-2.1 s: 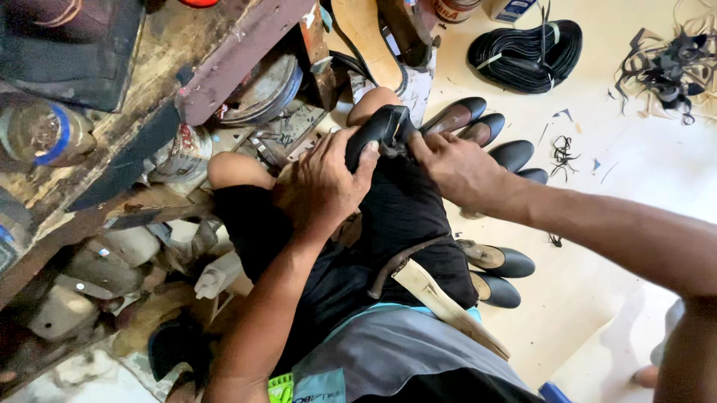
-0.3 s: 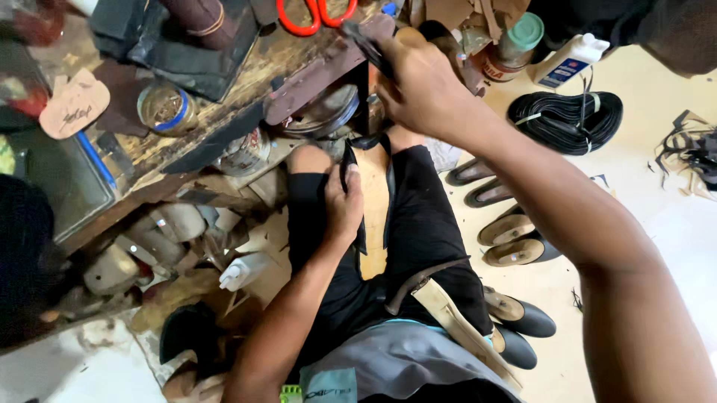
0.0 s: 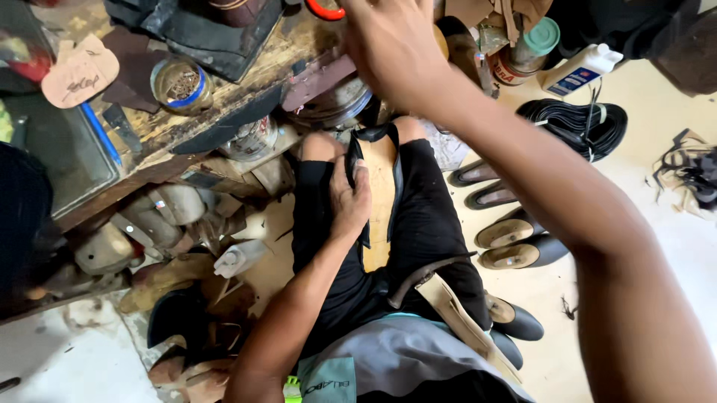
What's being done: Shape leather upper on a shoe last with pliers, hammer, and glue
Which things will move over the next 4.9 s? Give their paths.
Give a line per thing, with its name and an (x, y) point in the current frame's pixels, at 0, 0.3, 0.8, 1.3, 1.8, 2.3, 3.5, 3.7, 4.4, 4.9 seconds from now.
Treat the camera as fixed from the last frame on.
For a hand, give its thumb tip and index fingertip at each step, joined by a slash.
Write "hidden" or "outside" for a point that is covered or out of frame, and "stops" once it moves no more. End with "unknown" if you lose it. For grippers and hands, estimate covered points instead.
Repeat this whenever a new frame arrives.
shoe last with black leather upper: (376, 196) (379, 197) (386, 203) (380, 217) (387, 204) (382, 207) (374, 204) (367, 205) (357, 197) (337, 184)
black metal lasting pliers: (384, 13) outside stops
wooden-handled cobbler's hammer: (450, 311) (452, 304) (454, 221) (423, 187) (427, 204) (437, 212) (444, 310) stops
left hand: (360, 166)/(356, 157) (385, 196)/(358, 160) (364, 177)/(370, 173) (375, 191)/(361, 170) (387, 204)/(369, 174) (385, 204)/(361, 176) (347, 158)/(356, 147) (345, 161)/(347, 140) (339, 170)/(331, 165) (333, 178)/(307, 144)
right hand: (358, 71)/(378, 80) (445, 316)/(453, 293) (444, 253)/(448, 222) (415, 206)/(425, 201) (421, 216)/(408, 189) (423, 220)/(421, 189) (355, 168)/(366, 147) (351, 160)/(366, 155) outside outside

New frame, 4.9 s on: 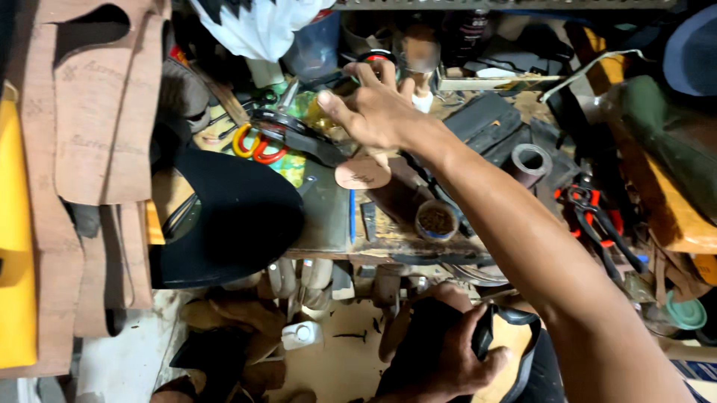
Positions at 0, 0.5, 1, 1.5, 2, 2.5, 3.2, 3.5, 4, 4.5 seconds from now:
shoe last with black leather upper: (504, 356) (501, 346) (502, 358) (502, 375) (528, 389) (535, 385) (531, 378) (532, 381) (529, 384) (527, 385)
left hand: (503, 349)/(488, 303) (500, 345)/(483, 299) (504, 346)/(491, 300) (511, 364)/(496, 317) (519, 354)/(525, 317) (530, 364)/(531, 322) (527, 379)/(530, 322) (516, 379)/(527, 319) (514, 384)/(530, 322) (512, 389)/(530, 326)
right hand: (321, 98)/(347, 138) (322, 60)/(341, 89) (348, 127)/(350, 118) (505, 263)/(501, 266) outside/(561, 373) outside/(543, 387) (524, 387)/(550, 358) (529, 384)/(537, 350) (535, 382)/(536, 347) (529, 384)/(543, 347)

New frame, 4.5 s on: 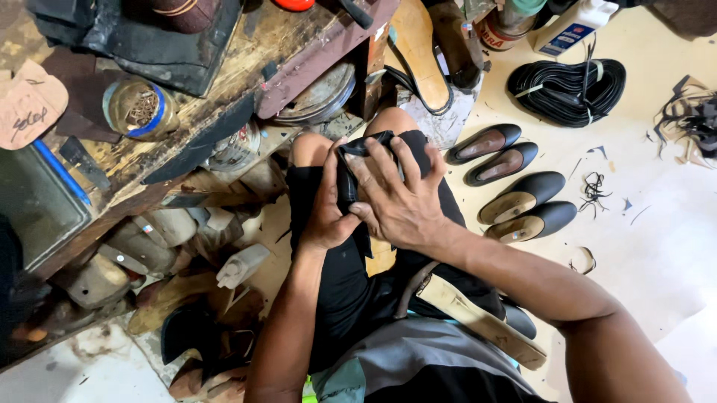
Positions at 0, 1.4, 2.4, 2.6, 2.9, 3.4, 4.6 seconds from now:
shoe last with black leather upper: (364, 199) (366, 202) (369, 208) (375, 209) (377, 208) (365, 215) (484, 155)
black metal lasting pliers: (354, 10) (354, 10) (354, 10) (354, 10) (354, 10) outside (491, 191)
left hand: (367, 206)/(344, 140) (373, 205)/(343, 144) (369, 209)/(342, 146) (370, 210)/(340, 148) (375, 197)/(340, 153) (363, 196)/(335, 149) (484, 166)/(487, 126)
right hand: (353, 203)/(349, 159) (352, 203)/(370, 146) (361, 208)/(348, 167) (373, 213)/(360, 185) (376, 131)/(375, 100) (352, 30)/outside (490, 198)/(492, 233)

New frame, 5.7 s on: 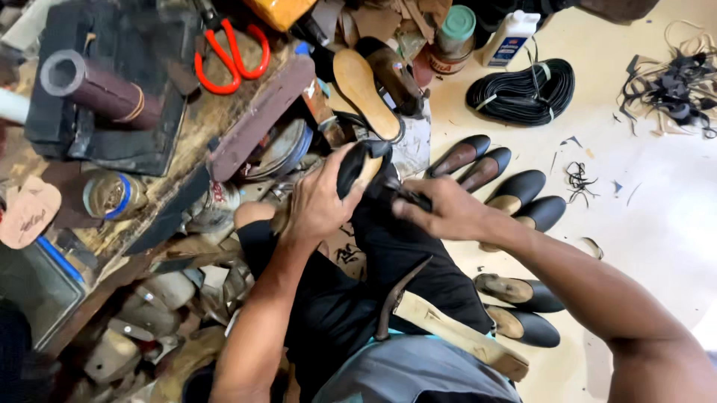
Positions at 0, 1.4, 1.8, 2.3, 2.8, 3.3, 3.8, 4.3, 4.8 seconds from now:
shoe last with black leather upper: (347, 181) (351, 192) (346, 193) (342, 195) (344, 194) (343, 193) (347, 197) stops
black metal lasting pliers: (403, 197) (403, 173) (395, 173) (390, 176) (388, 180) (384, 182) (387, 190) (389, 200) (390, 193)
left hand: (359, 187)/(348, 148) (364, 178)/(358, 167) (356, 182)/(355, 172) (352, 182)/(353, 169) (354, 182)/(359, 163) (350, 183)/(354, 164) (357, 181)/(362, 162) stops
right hand: (394, 216)/(406, 226) (424, 195)/(412, 166) (420, 179)/(405, 164) (414, 181)/(404, 165) (413, 182)/(402, 169) (409, 184)/(394, 166) (407, 196)/(392, 178) (408, 204)/(394, 187) (415, 205)/(405, 200)

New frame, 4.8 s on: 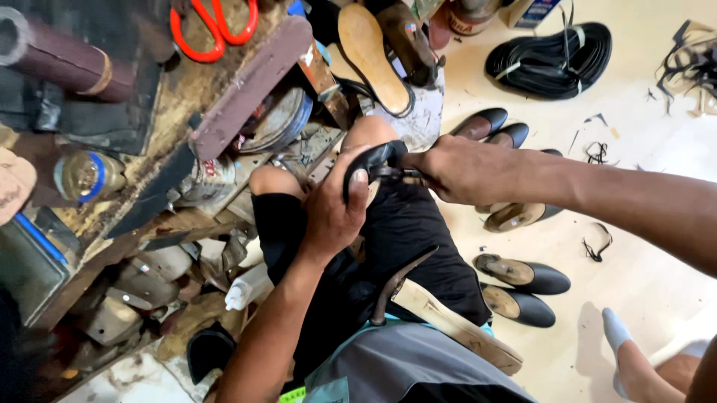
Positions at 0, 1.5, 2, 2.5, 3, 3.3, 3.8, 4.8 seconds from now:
shoe last with black leather upper: (356, 181) (334, 200) (340, 209) (340, 206) (345, 207) (348, 199) (344, 206) (339, 208)
black metal lasting pliers: (401, 175) (371, 186) (375, 182) (381, 189) (374, 189) (383, 195) (372, 197) (365, 203)
left hand: (359, 166)/(373, 139) (319, 177)/(344, 153) (327, 186)/(355, 161) (339, 182)/(360, 159) (332, 188)/(348, 157) (340, 177)/(364, 159) (329, 187)/(347, 160) (325, 191)/(339, 168)
right hand: (428, 188)/(416, 181) (366, 198)/(404, 210) (419, 209)/(423, 209) (394, 199)/(407, 192) (379, 212)/(420, 218) (388, 205)/(402, 206) (368, 214)/(404, 235) (357, 215)/(393, 230)

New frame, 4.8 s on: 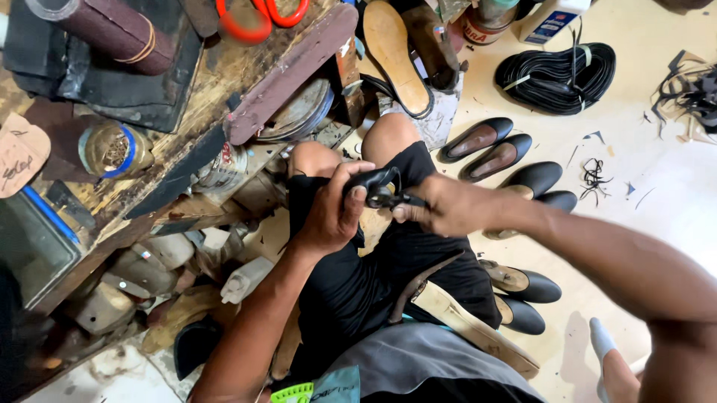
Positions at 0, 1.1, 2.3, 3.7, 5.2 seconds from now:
shoe last with black leather upper: (370, 204) (348, 217) (426, 183) (419, 179) (344, 220)
black metal lasting pliers: (401, 200) hidden (288, 5) stops
wooden-handled cobbler's hammer: (454, 318) hidden (468, 312) (525, 190) (398, 193)
left hand: (359, 185)/(371, 165) (331, 192)/(345, 187) (459, 178)/(446, 161) (452, 180)/(440, 147) (333, 179)/(331, 177)
right hand: (389, 212)/(423, 229) (294, 70)/(294, 57) (477, 328)/(470, 287) (512, 227)/(531, 193) (372, 208)/(377, 178)

